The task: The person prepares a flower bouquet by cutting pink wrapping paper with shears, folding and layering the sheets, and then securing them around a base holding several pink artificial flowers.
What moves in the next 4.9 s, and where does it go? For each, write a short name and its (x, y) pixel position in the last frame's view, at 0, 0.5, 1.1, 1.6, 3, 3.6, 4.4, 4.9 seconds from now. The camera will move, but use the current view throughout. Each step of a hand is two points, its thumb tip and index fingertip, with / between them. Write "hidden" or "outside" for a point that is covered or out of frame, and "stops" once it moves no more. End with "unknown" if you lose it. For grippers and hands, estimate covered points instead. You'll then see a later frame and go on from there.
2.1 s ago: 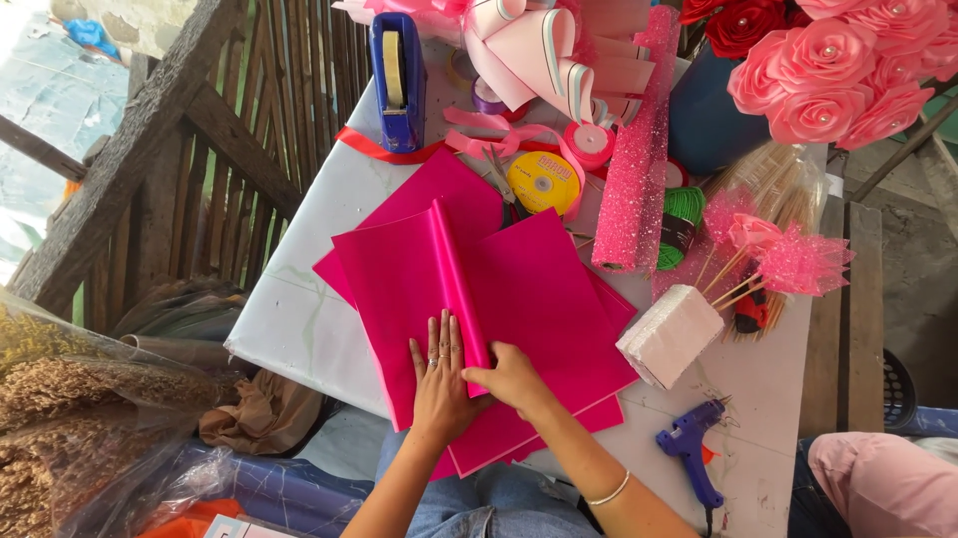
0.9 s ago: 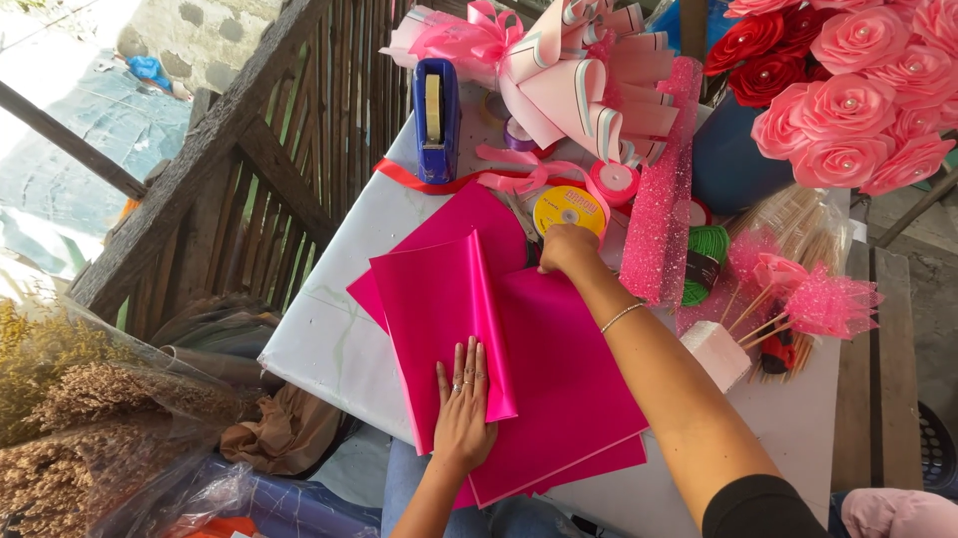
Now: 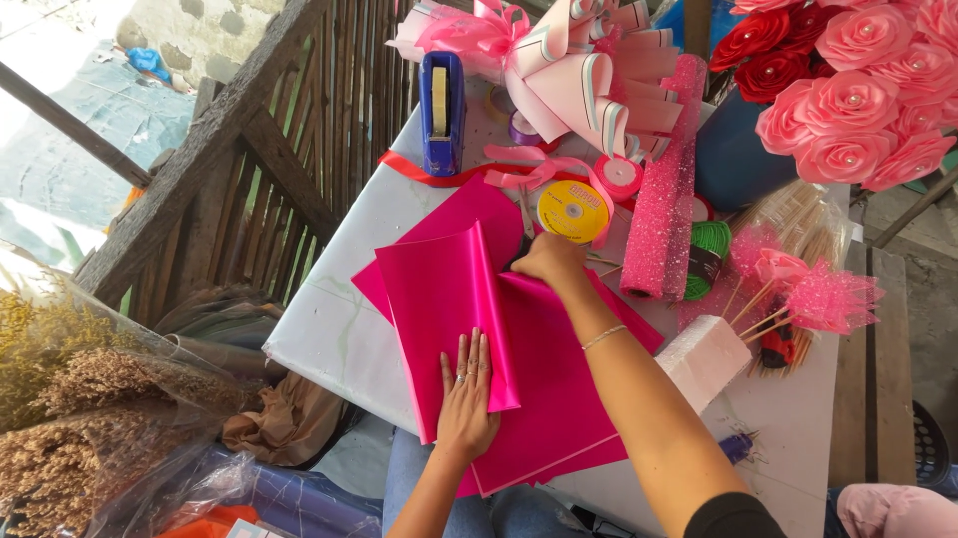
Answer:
black-handled scissors: (530, 239) (612, 183) (561, 509) (550, 443) (587, 290) stops
left hand: (500, 389)/(485, 340) (501, 390)/(488, 338) (503, 393)/(489, 341) (501, 393)/(490, 338) (473, 374)/(474, 362) (470, 354)/(458, 363) (421, 383)/(420, 358) (423, 384)/(419, 364)
right hand: (512, 268)/(540, 258) (593, 240)/(587, 215) (584, 536)/outside (580, 467)/(525, 490) (546, 341)/(562, 314) (516, 356)/(557, 303) (510, 354)/(548, 303) (508, 353)/(545, 301)

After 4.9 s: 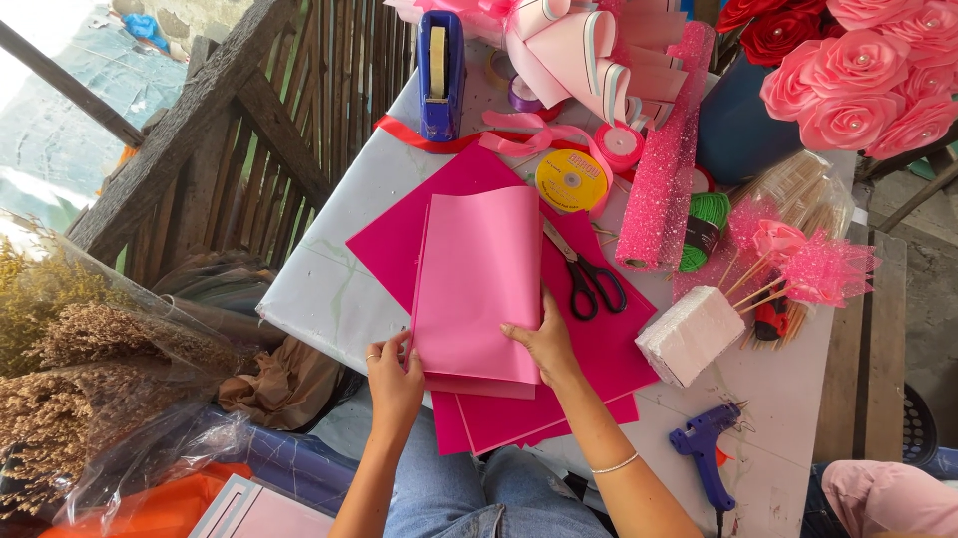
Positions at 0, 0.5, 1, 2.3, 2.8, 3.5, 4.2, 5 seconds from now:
black-handled scissors: (576, 266) (576, 266) (576, 266) (524, 458) (545, 394) (549, 198) (523, 235) (523, 235)
light pink wrapping paper sheet: (477, 288) (476, 288) (477, 285) (461, 294) (469, 286) (471, 271) (486, 260) (486, 260)
left hand: (412, 355)/(409, 336) (416, 346)/(412, 327) (500, 370)/(501, 299) (473, 367)/(486, 296) (484, 350)/(494, 297) (484, 364)/(498, 299) (508, 362)/(506, 340) (603, 348)/(600, 339)
right hand: (498, 326)/(536, 276) (499, 323)/(544, 262) (505, 317)/(544, 259) (541, 477)/(498, 509) (567, 415)/(527, 451) (536, 210)/(531, 231) (522, 355)/(522, 335) (678, 315)/(642, 295)

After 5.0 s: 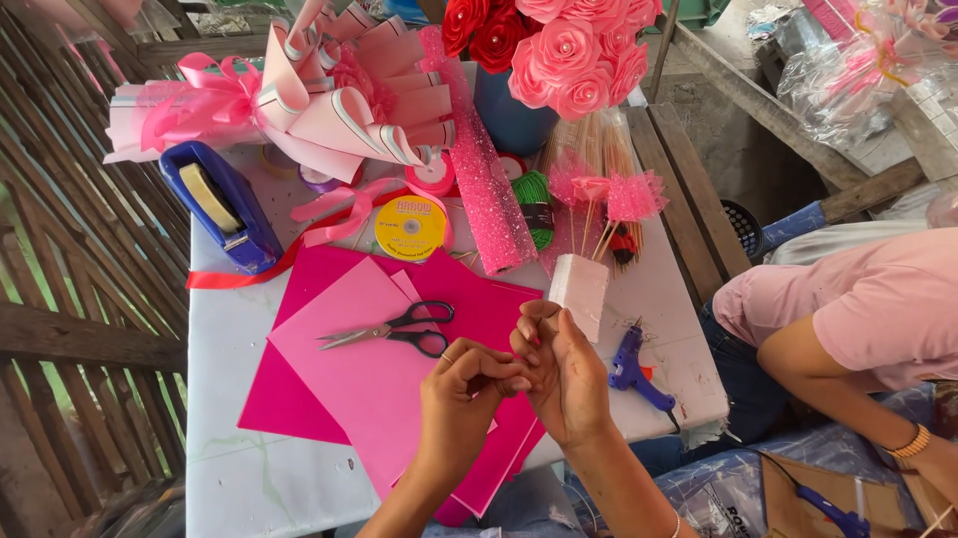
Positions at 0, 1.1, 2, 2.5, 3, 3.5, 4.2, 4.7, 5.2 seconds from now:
black-handled scissors: (389, 329) (434, 326) (489, 329) (439, 369) (375, 417) (365, 404) (452, 348) (440, 352) (474, 348)
magenta wrapping paper sheet: hidden hidden hidden hidden (466, 349) (462, 354) (488, 354) (566, 352) (449, 315)
light pink wrapping paper sheet: (374, 366) (374, 366) (413, 327) (368, 354) (308, 397) (293, 383) (370, 325) (379, 319) (407, 310)
light pink wrapping paper sheet: (404, 284) (404, 284) (348, 390) (413, 444) (373, 360) (359, 347) (434, 296) (442, 289) (455, 336)
left hand: (521, 376)/(514, 375) (180, 536)/(185, 533) (368, 479)/(349, 493) (377, 414)/(326, 393) (309, 468)/(293, 423) (303, 448)/(283, 407) (386, 383)/(366, 346) (365, 381)/(365, 331) (356, 399)/(386, 367)
right hand: (559, 316)/(524, 314) (429, 343)/(439, 321) (471, 345)/(490, 340) (424, 378)/(451, 338) (492, 308)/(514, 288) (513, 324)/(528, 293) (527, 370)/(531, 367) (630, 357)/(632, 367) (534, 346)/(541, 326)

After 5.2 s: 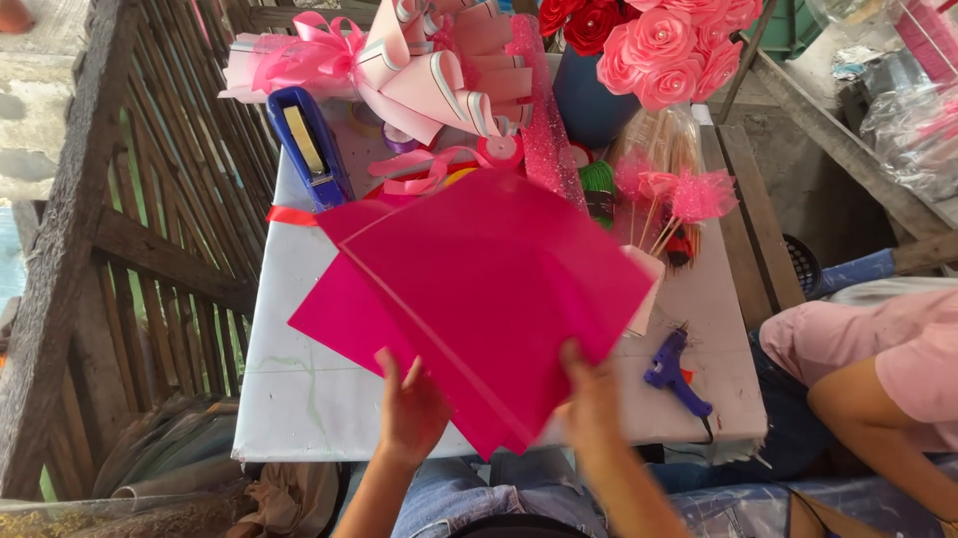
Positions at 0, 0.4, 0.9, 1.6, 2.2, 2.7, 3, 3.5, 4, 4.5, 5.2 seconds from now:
black-handled scissors: (510, 339) (537, 341) (562, 354) (544, 336) (540, 382) (561, 313) (523, 354) (513, 320) (535, 336) stops
magenta wrapping paper sheet: (491, 302) (405, 338) (406, 339) (446, 347) (428, 391) (481, 328) (464, 338) (454, 333) (505, 326) stops
light pink wrapping paper sheet: (461, 281) (492, 274) (492, 274) (384, 288) (319, 351) (394, 337) (363, 351) (347, 342) (355, 312) (383, 315) (418, 337)
light pink wrapping paper sheet: (496, 312) (499, 357) (505, 427) stops
left hand: (388, 369)/(420, 345) (354, 400)/(330, 376) (354, 389)/(332, 355) (360, 352)/(361, 334) (334, 387)/(318, 415) (404, 347)/(399, 366) (326, 335)/(342, 343) (337, 365)/(321, 333) (351, 340)/(370, 270) (283, 355)/(289, 322) (382, 362)/(393, 331)
right hand: (569, 344)/(578, 327) (514, 389)/(504, 382) (547, 350)/(570, 315) (513, 336)/(542, 313) (518, 380)/(537, 385) (539, 299)/(560, 284) (492, 349)/(509, 311) (494, 316)/(508, 277) (444, 310)/(452, 267) (476, 343)/(505, 280) (456, 365)/(454, 345)

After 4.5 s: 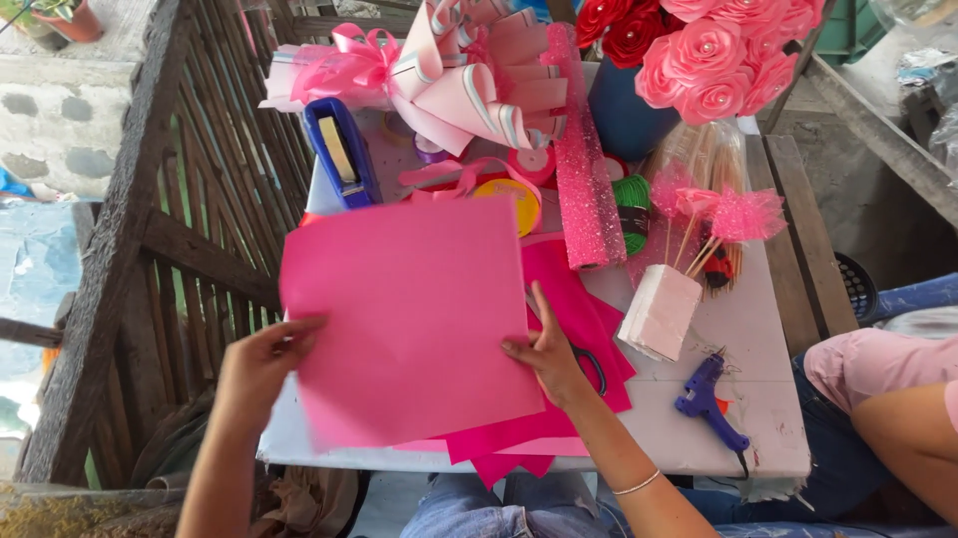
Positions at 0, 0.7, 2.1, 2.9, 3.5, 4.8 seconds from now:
light pink wrapping paper sheet: (412, 321) (451, 339) (472, 321) (474, 330) (472, 332) (469, 313)
left hand: (315, 351)/(322, 319) (408, 362)/(420, 332) (459, 352)/(462, 322) (469, 373)/(462, 331) (471, 384)/(469, 336) (466, 393)/(456, 348)
right hand: (501, 349)/(532, 286) (480, 369)/(479, 349) (478, 372)/(471, 329) (476, 365)/(471, 326) (480, 363)/(474, 325) (341, 253)/(348, 251)

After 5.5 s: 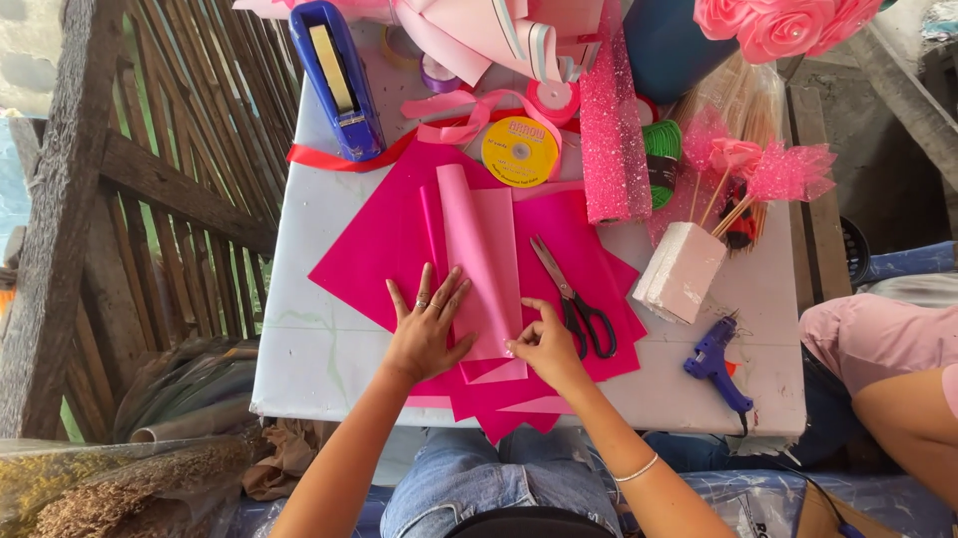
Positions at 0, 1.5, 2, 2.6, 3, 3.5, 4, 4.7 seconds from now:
black-handled scissors: (569, 297) (569, 297) (569, 297) (569, 297) (569, 297) (569, 297) (525, 272) (501, 314)
light pink wrapping paper sheet: (477, 269) (479, 256) (477, 276) (483, 272) (485, 296) (480, 287) (480, 272) (481, 277)
left hand: (471, 336)/(471, 280) (472, 341)/(461, 292) (478, 349)/(458, 283) (471, 340)/(461, 274) (482, 344)/(465, 279) (480, 338)/(463, 272) (469, 339)/(454, 232) (441, 220)/(421, 182)
right hand: (510, 347)/(521, 303) (337, 180)/(351, 175) (461, 298)/(481, 274) (468, 349)/(478, 306) (440, 223)/(444, 183) (516, 307)/(523, 271) (518, 289)/(527, 268) (487, 332)/(487, 299)

